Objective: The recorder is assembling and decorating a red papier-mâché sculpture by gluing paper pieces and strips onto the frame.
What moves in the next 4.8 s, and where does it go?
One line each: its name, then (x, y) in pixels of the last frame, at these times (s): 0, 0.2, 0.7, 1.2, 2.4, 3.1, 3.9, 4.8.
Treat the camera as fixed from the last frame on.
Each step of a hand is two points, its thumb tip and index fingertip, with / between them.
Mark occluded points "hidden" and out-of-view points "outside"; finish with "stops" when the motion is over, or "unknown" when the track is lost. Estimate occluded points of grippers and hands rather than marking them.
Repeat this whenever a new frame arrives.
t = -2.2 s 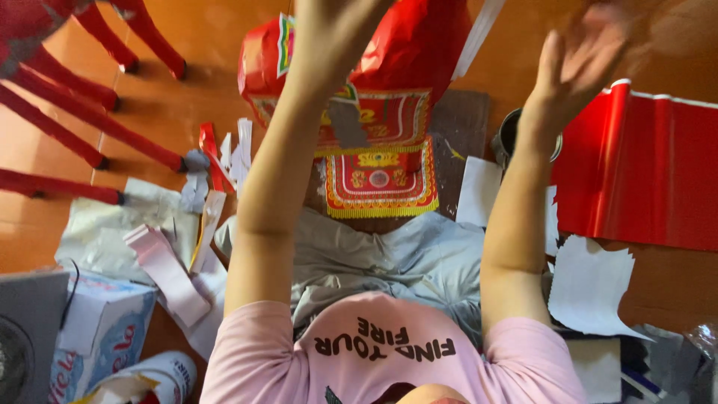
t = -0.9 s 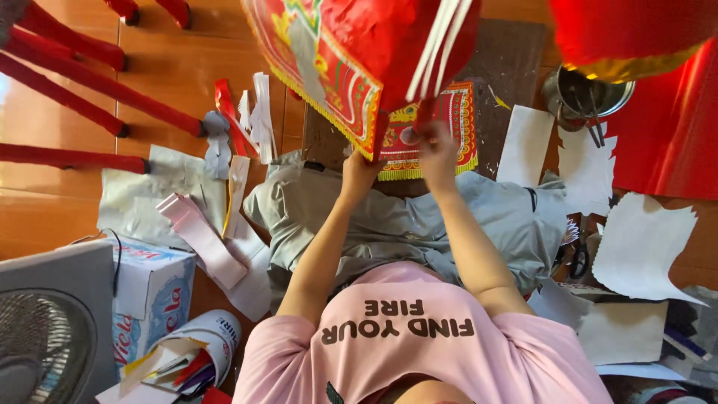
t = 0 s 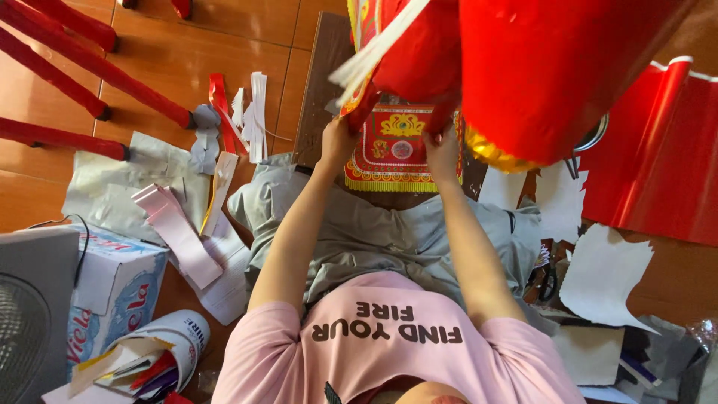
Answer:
red papier-mâché horse with decorated saddle: (432, 45) (437, 39) (444, 28) (418, 82) stops
scalloped red and yellow paper piece with white back: (606, 276) (606, 276) (606, 276) (606, 276) (587, 229) (385, 162) (380, 159) (357, 145)
thin glue brush: (568, 166) (568, 166) (568, 166) (568, 166) (568, 166) (568, 166) (539, 122) (414, 150)
left hand: (359, 129)/(352, 114) (364, 120)/(354, 97) (364, 114)/(356, 102) (357, 156)/(351, 144) (315, 170)/(313, 164) (335, 164)/(338, 151) (331, 160)/(332, 144) (328, 176)/(323, 148)
right hand: (423, 131)/(442, 112) (429, 121)/(444, 109) (435, 119)/(454, 106) (476, 168)/(481, 162) (550, 235)/(550, 238) (362, 205)/(345, 191) (520, 148)/(527, 133) (444, 179)/(438, 167)

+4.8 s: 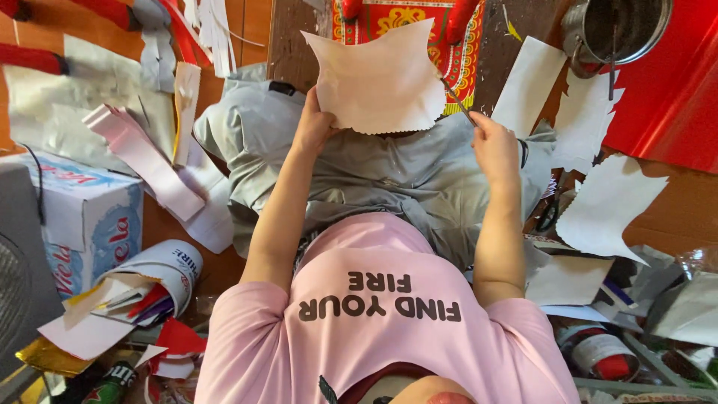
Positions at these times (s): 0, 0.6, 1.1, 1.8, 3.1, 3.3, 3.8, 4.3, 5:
scalloped red and yellow paper piece with white back: (376, 83) (364, 74) (375, 58) (379, 68) (381, 73) (379, 69) (383, 88) (382, 84) (382, 79)
thin glue brush: (458, 101) (432, 62) (317, 52) (340, 108) (447, 50) (453, 77) (448, 54) (593, 42) (598, 22)
left hand: (336, 118)/(329, 82) (331, 76)/(317, 68) (329, 70)/(325, 64) (317, 70)/(334, 65) (329, 86)/(334, 71) (328, 83)/(331, 69) (329, 94)/(334, 83) (337, 73)/(333, 67) (344, 70)/(334, 56)
right hand: (476, 127)/(471, 112) (441, 79)/(437, 66) (355, 78)/(339, 63) (370, 133)/(363, 118) (458, 79)/(456, 63) (472, 102)/(467, 92) (458, 88)/(456, 70) (547, 87)/(562, 71) (560, 61)/(572, 49)

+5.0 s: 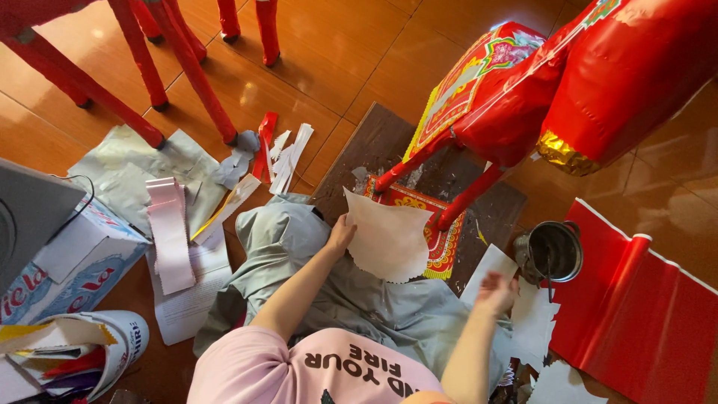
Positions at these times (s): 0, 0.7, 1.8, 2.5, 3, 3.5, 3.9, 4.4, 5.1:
scalloped red and yellow paper piece with white back: (388, 238) (399, 228) (381, 249) (387, 243) (387, 242) (384, 237) (385, 238) (384, 247) (385, 249)
left hand: (356, 224)/(351, 213) (378, 224)/(373, 204) (350, 238)/(344, 225) (359, 242)/(357, 215) (365, 250)/(368, 222) (369, 254)/(376, 230) (370, 255)/(375, 230) (376, 267)/(385, 242) (359, 226)/(365, 221)
right hand: (502, 275)/(510, 271) (374, 262)/(391, 235) (377, 292)/(380, 271) (356, 294)/(364, 256) (354, 292)/(360, 257) (357, 287)/(360, 263) (367, 285)/(368, 258) (397, 241)/(395, 229) (397, 243)/(397, 241)

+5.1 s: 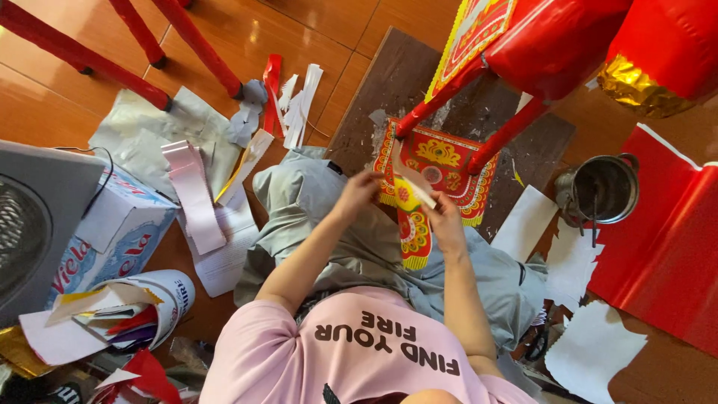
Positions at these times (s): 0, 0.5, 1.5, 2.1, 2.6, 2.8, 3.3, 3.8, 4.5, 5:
scalloped red and yellow paper piece with white back: (411, 208) (382, 221) (400, 220) (399, 218) (402, 219) (404, 223) (424, 215) (470, 136) (464, 102) (469, 99)
left hand: (381, 184)/(388, 178) (370, 163)/(381, 162) (377, 168)/(391, 175) (381, 171)/(396, 175) (379, 167)/(392, 170) (379, 169)/(390, 173) (378, 151)/(384, 154) (415, 62)/(423, 67) (456, 13)/(463, 17) outside/(479, 1)
right hand: (424, 201)/(423, 198) (390, 238)/(387, 233) (426, 214)/(421, 207) (431, 211)/(425, 204) (433, 213)/(430, 200) (435, 214)/(432, 204) (464, 207)/(460, 201) (564, 133)/(559, 130) (602, 107)/(598, 108) (604, 79)/(602, 69)

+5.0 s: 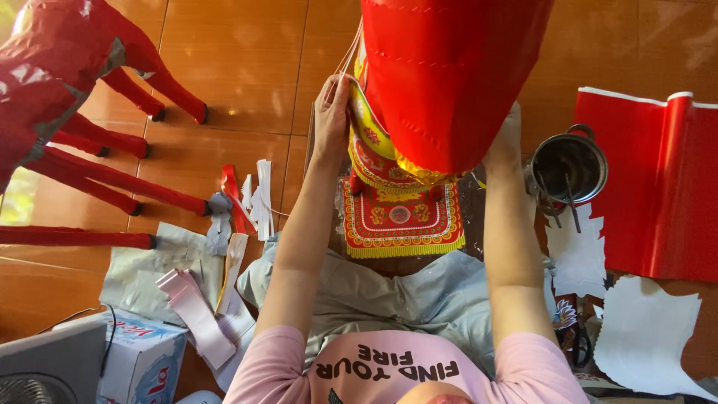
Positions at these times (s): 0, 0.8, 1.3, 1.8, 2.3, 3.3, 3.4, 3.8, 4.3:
red papier-mâché horse with decorated saddle: (426, 90) (426, 90) (426, 90) (426, 90) (426, 90) (426, 90) (426, 90) (415, 109) (412, 106)
scalloped red and yellow paper piece with white back: (384, 155) (382, 138) (385, 153) (380, 152) (360, 135) (393, 153) (393, 153) (381, 153) (357, 205)
left hand: (339, 78)/(351, 81) (348, 67)/(357, 72) (359, 66)/(368, 69) (365, 62)/(369, 65) (346, 55)/(349, 54) (333, 102)/(335, 90) (335, 121)/(336, 102) (343, 131)/(354, 107) (352, 186)/(348, 169)
right hand: (480, 95)/(475, 87) (454, 61)/(448, 53) (401, 53)/(387, 50) (436, 56)/(420, 53) (515, 121)/(503, 112) (483, 99)/(472, 81) (478, 115)/(469, 83) (445, 146)/(436, 136) (430, 197)/(441, 173)

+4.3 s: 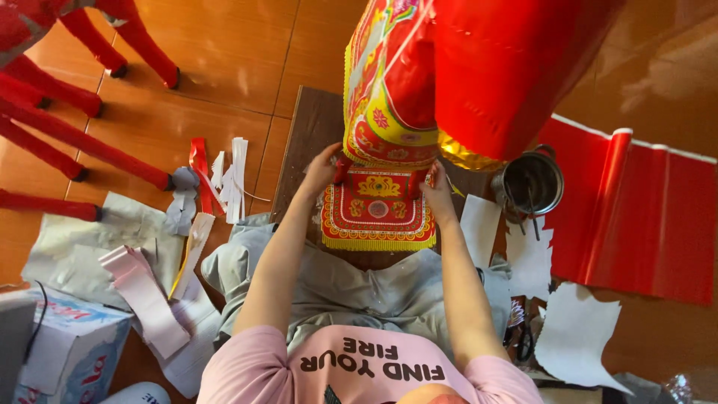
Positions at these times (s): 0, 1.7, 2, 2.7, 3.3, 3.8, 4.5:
red papier-mâché horse with decorated saddle: (421, 84) (414, 74) (406, 76) (386, 102) (388, 96) (371, 103) (407, 69)
left hand: (346, 157)/(344, 140) (413, 69)/(413, 13) (406, 84)/(385, 13) (316, 167)/(314, 160) (341, 156)/(332, 139) (331, 161)/(330, 150) (311, 206)/(305, 198)
right hand: (420, 178)/(432, 157) (475, 1)/outside (549, 41)/(549, 19) (419, 172)/(421, 174) (399, 174)/(414, 154) (419, 161)/(428, 149) (507, 203)/(514, 201)

